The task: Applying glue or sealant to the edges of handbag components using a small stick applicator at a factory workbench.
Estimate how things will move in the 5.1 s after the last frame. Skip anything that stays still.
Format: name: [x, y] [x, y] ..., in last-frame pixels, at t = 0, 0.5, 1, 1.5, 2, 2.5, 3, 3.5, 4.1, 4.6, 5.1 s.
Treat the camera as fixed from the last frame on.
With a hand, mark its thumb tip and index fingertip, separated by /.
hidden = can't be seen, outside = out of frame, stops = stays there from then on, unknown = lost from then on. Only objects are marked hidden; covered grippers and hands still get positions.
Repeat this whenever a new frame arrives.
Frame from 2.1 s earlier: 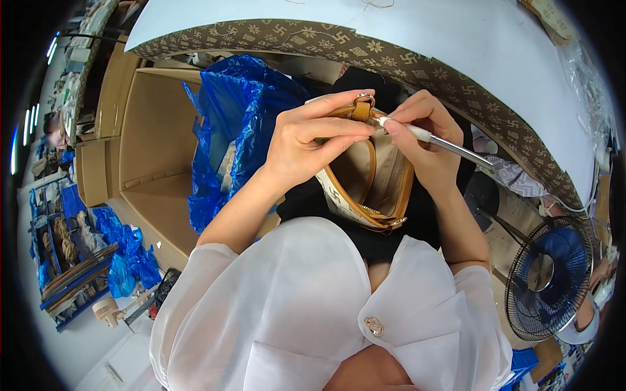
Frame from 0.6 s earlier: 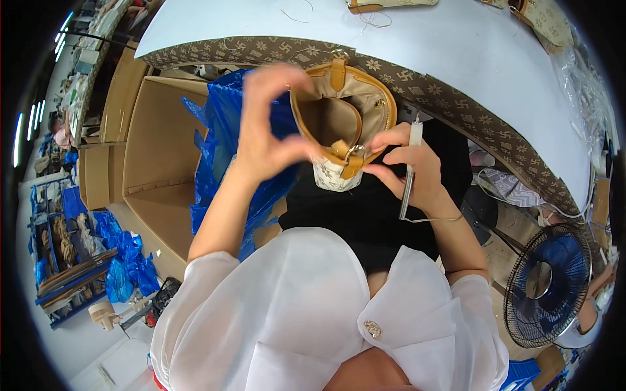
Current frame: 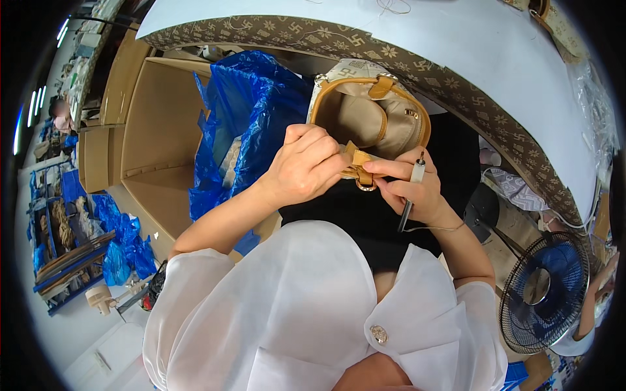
white and silver corded applicator pen: [413, 191] [406, 189] [461, 183] [438, 192] [436, 198] [437, 199] [436, 201] [529, 163] [482, 175] [480, 177] [463, 184]
small beige patterned handbag with tan trim: [368, 122] [365, 122] [370, 122] [372, 123] [372, 123] [373, 123] [373, 124] [369, 114] [414, 176] [422, 173] [414, 171]
left hand: [345, 171]/[349, 160] [344, 178]/[343, 168] [360, 169]/[363, 160] [361, 177]/[363, 167] [362, 178]/[363, 168] [362, 177]/[363, 167] [363, 176]/[362, 168] [370, 160]/[395, 117] [402, 173]/[421, 158] [393, 158]/[395, 147] [388, 171]/[386, 147]
right hand: [379, 179]/[390, 191] [376, 179]/[390, 189] [462, 179]/[435, 158] [391, 186]/[399, 181] [386, 188]/[397, 185] [386, 189]/[397, 186] [388, 190]/[399, 186] [525, 144]/[517, 134] [473, 159]/[469, 166] [453, 159]/[457, 162] [432, 168]/[437, 170]

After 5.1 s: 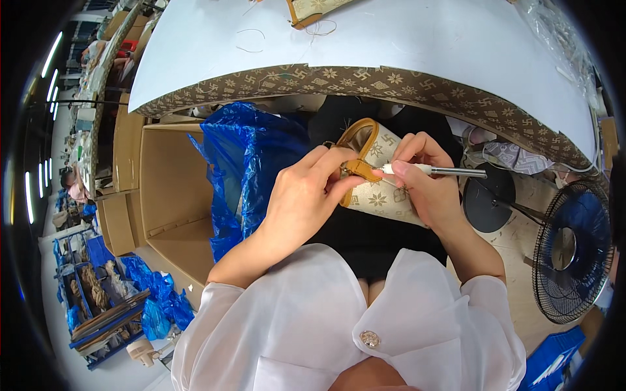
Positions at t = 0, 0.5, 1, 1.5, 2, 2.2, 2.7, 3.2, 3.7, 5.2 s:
white and silver corded applicator pen: [433, 171] [428, 178] [427, 176] [423, 185] [421, 184] [427, 182] [423, 184] [419, 185] [439, 173] [429, 179]
small beige patterned handbag with tan trim: [381, 174] [380, 176] [379, 176] [378, 173] [378, 171] [380, 171] [378, 172] [378, 173] [382, 171] [377, 191]
left hand: [360, 182]/[350, 160] [338, 179]/[337, 169] [341, 177]/[340, 176] [351, 156]/[351, 154] [356, 162]/[356, 160] [348, 173]/[342, 169] [346, 173]/[344, 170] [352, 164]/[352, 163] [309, 136]/[310, 124] [354, 199]/[347, 179]
right hand: [396, 166]/[403, 167] [383, 175]/[393, 172] [383, 172]/[393, 170] [379, 181]/[385, 175] [379, 180]/[386, 174] [383, 177]/[393, 174] [379, 180]/[387, 176] [376, 183]/[382, 176] [404, 166]/[411, 167] [387, 177]/[400, 178]

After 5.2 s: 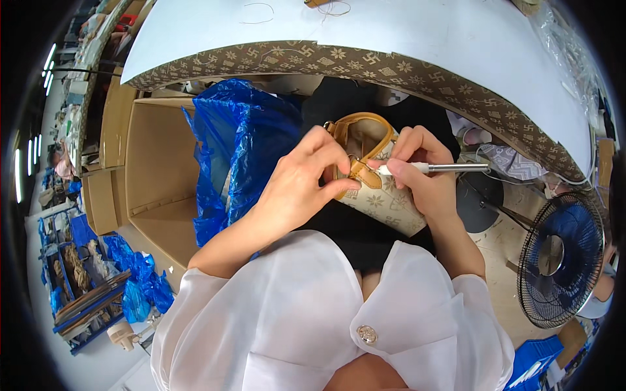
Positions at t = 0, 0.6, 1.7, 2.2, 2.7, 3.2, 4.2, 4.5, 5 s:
white and silver corded applicator pen: [432, 168] [430, 166] [428, 169] [490, 143] [527, 151] [566, 211] [432, 164] [413, 155] [401, 150]
small beige patterned handbag with tan trim: [377, 176] [379, 174] [381, 172] [386, 169] [291, 174] [212, 181] stops
small beige patterned handbag with tan trim: [319, 3] [319, 3] [319, 3] [319, 3] [319, 3] outside [343, 148] [336, 155] [342, 180]
left hand: [351, 183]/[346, 161] [351, 172]/[344, 168] [356, 164]/[344, 151] [355, 177]/[363, 157] [219, 118]/[215, 105] outside [298, 159]/[336, 141] [300, 149]/[329, 133] [317, 131]/[329, 126]
right hand: [389, 162]/[402, 164] [383, 168]/[397, 166] [380, 171]/[392, 170] [486, 131]/[490, 136] [519, 125]/[519, 136] [577, 199]/[568, 183] [392, 140]/[410, 143] [382, 145]/[384, 143] [374, 138]/[371, 122]

